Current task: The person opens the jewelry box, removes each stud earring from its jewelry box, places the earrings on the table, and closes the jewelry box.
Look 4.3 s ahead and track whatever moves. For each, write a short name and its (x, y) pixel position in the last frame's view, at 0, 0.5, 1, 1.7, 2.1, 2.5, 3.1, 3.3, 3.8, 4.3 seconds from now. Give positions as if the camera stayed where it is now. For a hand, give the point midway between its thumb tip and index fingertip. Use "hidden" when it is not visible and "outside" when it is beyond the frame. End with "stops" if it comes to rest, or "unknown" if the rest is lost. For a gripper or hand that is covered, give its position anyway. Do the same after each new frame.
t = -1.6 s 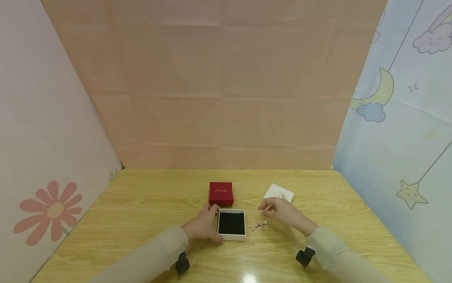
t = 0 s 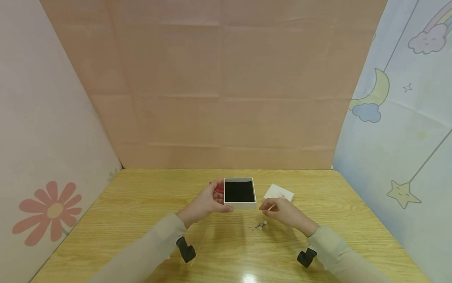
white jewelry box base with black insert: (240, 193) (239, 195) (239, 194) (239, 194) (240, 195) (242, 196) (240, 203) (240, 206) (241, 209) hidden
white jewelry box lid with printed design: (279, 194) (279, 194) (279, 194) (277, 197) (276, 177) (264, 162) (244, 185) (243, 189) (243, 193) (242, 196)
right hand: (265, 214) (266, 214) (274, 187) (279, 197) (277, 178) (263, 166) (242, 192) (241, 197) (241, 201) (240, 203)

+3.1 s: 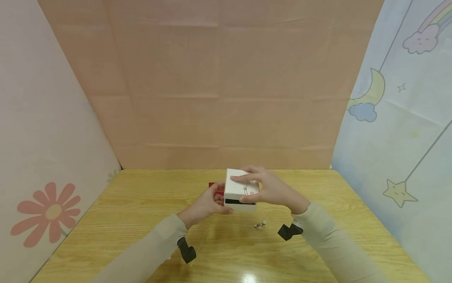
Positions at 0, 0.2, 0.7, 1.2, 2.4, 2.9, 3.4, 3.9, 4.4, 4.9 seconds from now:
white jewelry box lid with printed design: (242, 184) (240, 188) (241, 192) (240, 195) (240, 195) (247, 182) (253, 177) (254, 189) (253, 193) (253, 194)
left hand: (234, 199) (234, 198) (235, 200) (234, 200) (236, 196) (242, 181) (250, 179) (251, 194) (249, 198) (248, 198)
right hand: (240, 192) (238, 196) (239, 200) (238, 202) (239, 203) (249, 188) (255, 182) (256, 193) (255, 198) (254, 198)

